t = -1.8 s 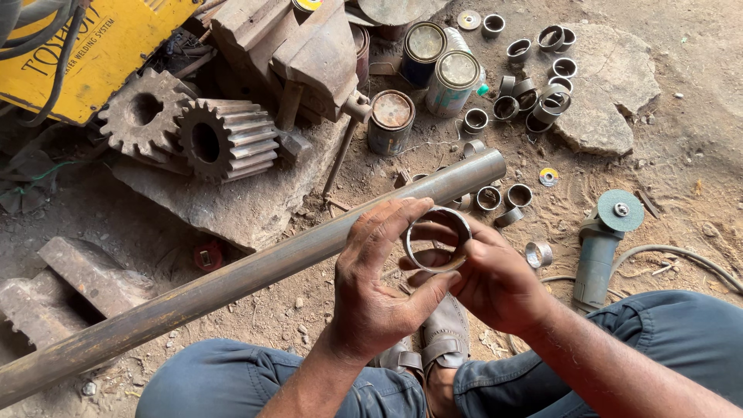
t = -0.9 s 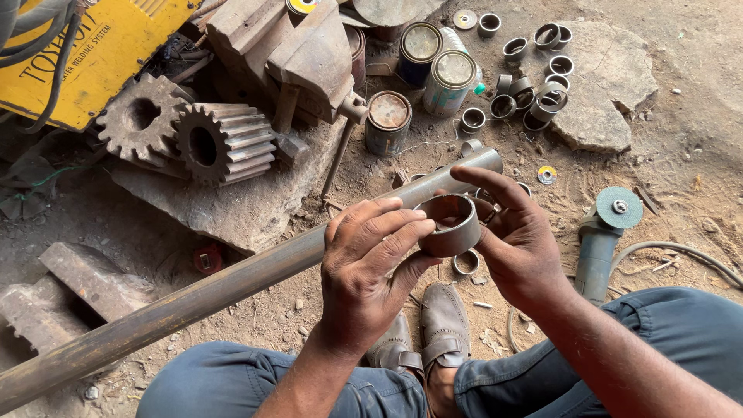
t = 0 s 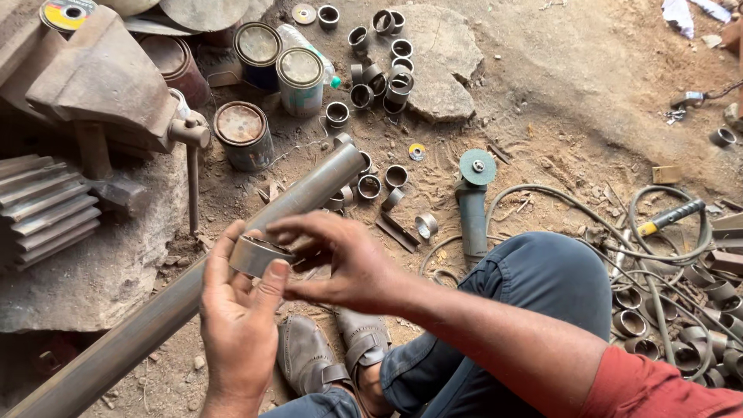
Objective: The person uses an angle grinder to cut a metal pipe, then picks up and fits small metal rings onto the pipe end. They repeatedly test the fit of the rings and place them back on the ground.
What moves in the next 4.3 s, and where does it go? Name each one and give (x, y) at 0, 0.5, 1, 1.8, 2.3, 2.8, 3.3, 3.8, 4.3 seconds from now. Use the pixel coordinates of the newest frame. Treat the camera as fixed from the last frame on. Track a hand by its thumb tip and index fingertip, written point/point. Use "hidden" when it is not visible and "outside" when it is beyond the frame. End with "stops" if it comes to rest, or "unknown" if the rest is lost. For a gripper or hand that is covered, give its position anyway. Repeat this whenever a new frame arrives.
short steel pipe ring: (260, 258) (265, 259) (257, 251) (275, 258) (296, 267) (297, 268) (301, 267) (307, 265) (309, 268)
short steel pipe ring: (366, 264) (366, 264) (363, 250) (343, 200) (329, 247) (333, 248) (335, 248) (341, 247) (343, 247)
left hand: (280, 265)/(242, 228) (265, 256)/(239, 218) (291, 263)/(241, 216) (308, 285)/(264, 225) (336, 296)/(284, 228) (337, 301)/(285, 232) (336, 310)/(283, 224) (329, 306)/(281, 225) (323, 299)/(310, 239)
right hand: (285, 291)/(271, 228) (419, 115)/(419, 104) (367, 275)/(358, 236) (376, 204)/(357, 144) (352, 277)/(328, 209) (354, 277)/(333, 208) (352, 260)/(331, 213) (360, 236)/(338, 225) (358, 229)/(342, 232)

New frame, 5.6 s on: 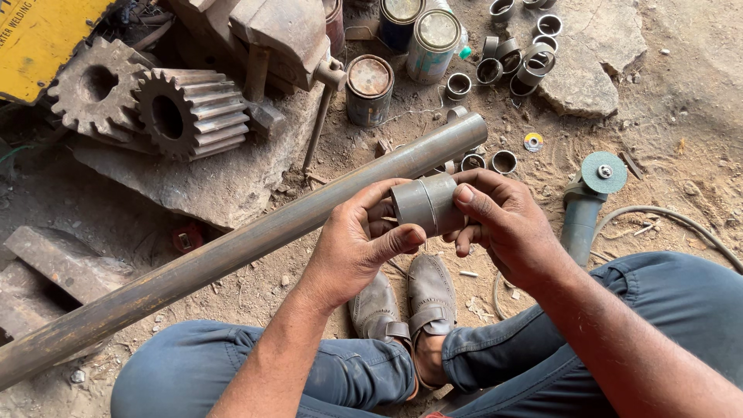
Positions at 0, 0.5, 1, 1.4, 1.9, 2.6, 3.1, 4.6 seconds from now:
short steel pipe ring: (442, 203) (447, 197) (457, 204) (458, 214) (450, 205) stops
left hand: (416, 239)/(412, 186) (419, 232)/(401, 166) (411, 238)/(398, 161) (424, 251)/(415, 173) (422, 243)/(414, 174) (419, 243)/(409, 170) (425, 245)/(407, 173) (434, 252)/(412, 164)
right hand: (466, 188)/(441, 187) (475, 200)/(448, 167) (469, 199)/(446, 164) (449, 243)/(463, 159) (442, 252)/(449, 171) (449, 242)/(451, 166) (443, 243)/(443, 174) (446, 242)/(444, 166)

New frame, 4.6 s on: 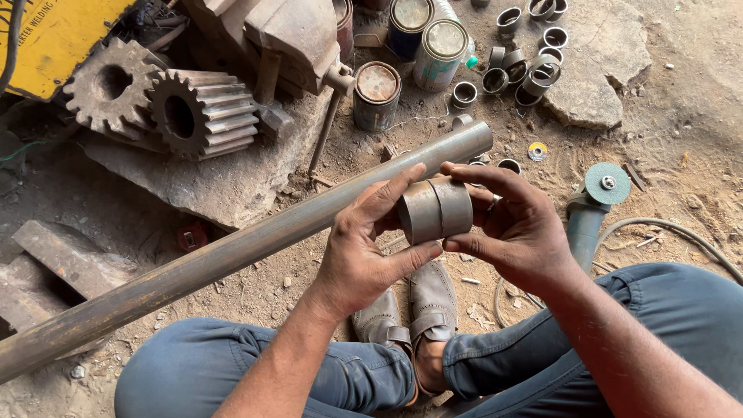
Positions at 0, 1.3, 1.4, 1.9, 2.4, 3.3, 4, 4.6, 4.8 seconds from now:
short steel pipe ring: (420, 214) (411, 208) (408, 206) (395, 203) (406, 210) (400, 201) (413, 211) (418, 215) (418, 216)
short steel pipe ring: (454, 207) (456, 207) (453, 209) (444, 203) (439, 207) (471, 203) (461, 209) (452, 213) (453, 213)
left hand: (442, 255)/(422, 168) (421, 242)/(403, 180) (411, 232)/(390, 170) (402, 224)/(387, 170) (417, 237)/(401, 176) (411, 229)/(394, 172) (423, 239)/(406, 178) (429, 247)/(410, 181) (427, 250)/(412, 182)
right hand: (454, 245)/(454, 170) (456, 235)/(462, 172) (453, 236)/(457, 178) (451, 230)/(451, 172) (447, 231)/(442, 175) (464, 229)/(459, 165) (450, 245)/(454, 175) (449, 252)/(450, 178) (450, 253)/(450, 178)

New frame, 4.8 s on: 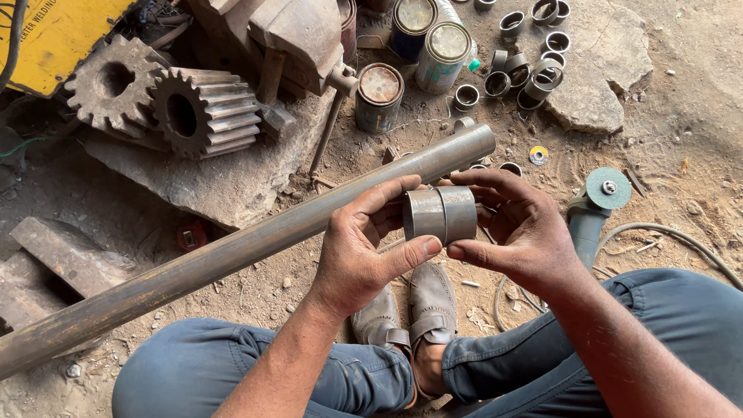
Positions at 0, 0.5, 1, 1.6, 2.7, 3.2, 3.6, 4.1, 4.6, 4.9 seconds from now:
short steel pipe ring: (424, 216) (423, 216) (420, 225) (420, 241) (422, 231) (424, 233) (425, 234) (425, 235) (424, 238) (422, 231)
short steel pipe ring: (459, 214) (457, 215) (455, 219) (457, 229) (469, 223) (463, 227) (463, 228) (462, 230) (461, 231) (457, 226)
left hand: (433, 250)/(417, 182) (435, 249)/(416, 182) (440, 261)/(417, 179) (442, 272)/(413, 183) (451, 276)/(379, 147) (453, 274)/(392, 153) (455, 278)/(396, 156) (450, 286)/(402, 163) (453, 290)/(414, 171) (446, 281)/(405, 162)
right hand: (455, 253)/(455, 179) (455, 252)/(454, 181) (448, 259)/(457, 184) (466, 285)/(473, 171) (482, 255)/(466, 178) (467, 259)/(460, 183) (467, 265)/(459, 186) (469, 268)/(467, 195) (468, 270)/(458, 188) (466, 254)/(452, 185)

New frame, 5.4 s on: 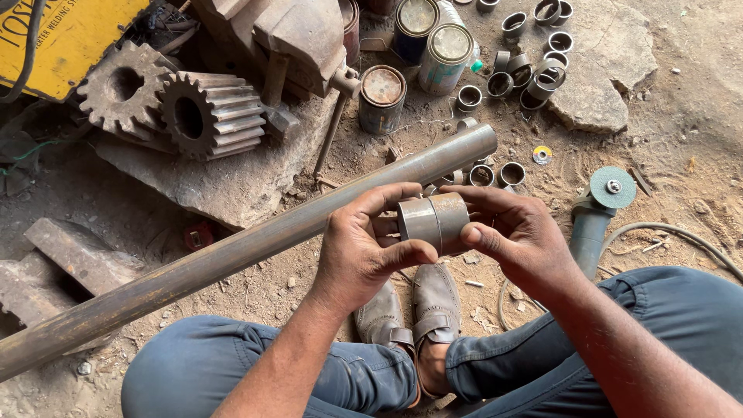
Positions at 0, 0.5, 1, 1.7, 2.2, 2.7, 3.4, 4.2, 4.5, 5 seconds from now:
short steel pipe ring: (418, 226) (417, 225) (417, 219) (412, 215) (415, 224) (401, 223) (422, 237) (463, 203) (459, 186) (452, 178)
short steel pipe ring: (450, 222) (448, 221) (449, 217) (443, 218) (448, 225) (435, 226) (440, 248) (501, 206) (485, 200) (475, 192)
left hand: (430, 258)/(418, 192) (427, 239)/(419, 198) (430, 238)/(411, 185) (459, 295)/(401, 162) (453, 281)/(413, 185) (436, 265)/(410, 176) (402, 250)/(442, 196) (453, 316)/(403, 195) (476, 340)/(412, 201) (461, 309)/(401, 185)
right hand: (468, 232)/(446, 192) (465, 221)/(444, 200) (462, 223)/(442, 193) (447, 250)/(449, 184) (455, 263)/(454, 179) (434, 264)/(450, 189) (421, 303)/(446, 192) (481, 233)/(473, 163) (551, 165)/(468, 158) (547, 153)/(459, 155)

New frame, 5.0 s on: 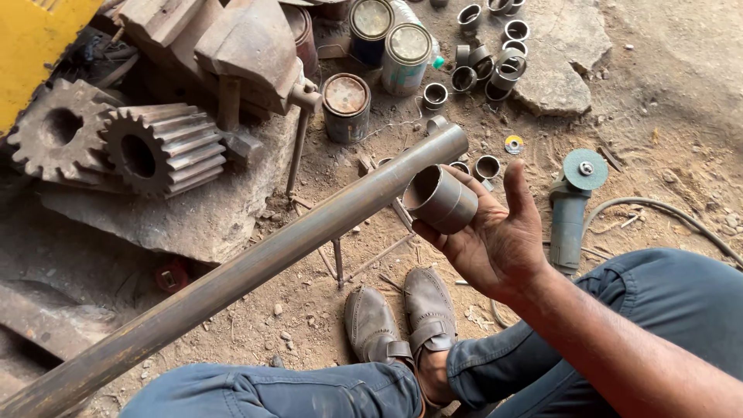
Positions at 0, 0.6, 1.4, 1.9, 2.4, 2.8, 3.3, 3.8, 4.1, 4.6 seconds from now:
short steel pipe ring: (431, 194) (420, 214) (362, 218) (365, 221) (368, 221) (375, 221) (384, 229) stops
short steel pipe ring: (456, 206) (450, 223) (421, 266) (411, 266) (415, 263) (421, 261) (419, 264) (418, 260) stops
left hand: (459, 361)/(376, 230) (425, 261)/(363, 186) (379, 242)/(344, 189) (385, 248)/(348, 189) (391, 251)/(349, 189) (364, 241)/(351, 185) (370, 247)/(370, 198) (383, 246)/(375, 197) (378, 246)/(368, 195) (377, 248)/(366, 197)
right hand: (524, 160)/(435, 167) (499, 173)/(425, 184) (436, 280)/(408, 220) (426, 272)/(403, 224) (430, 269)/(404, 220) (438, 265)/(410, 217) (432, 268)/(409, 220) (426, 258)/(412, 221) stops

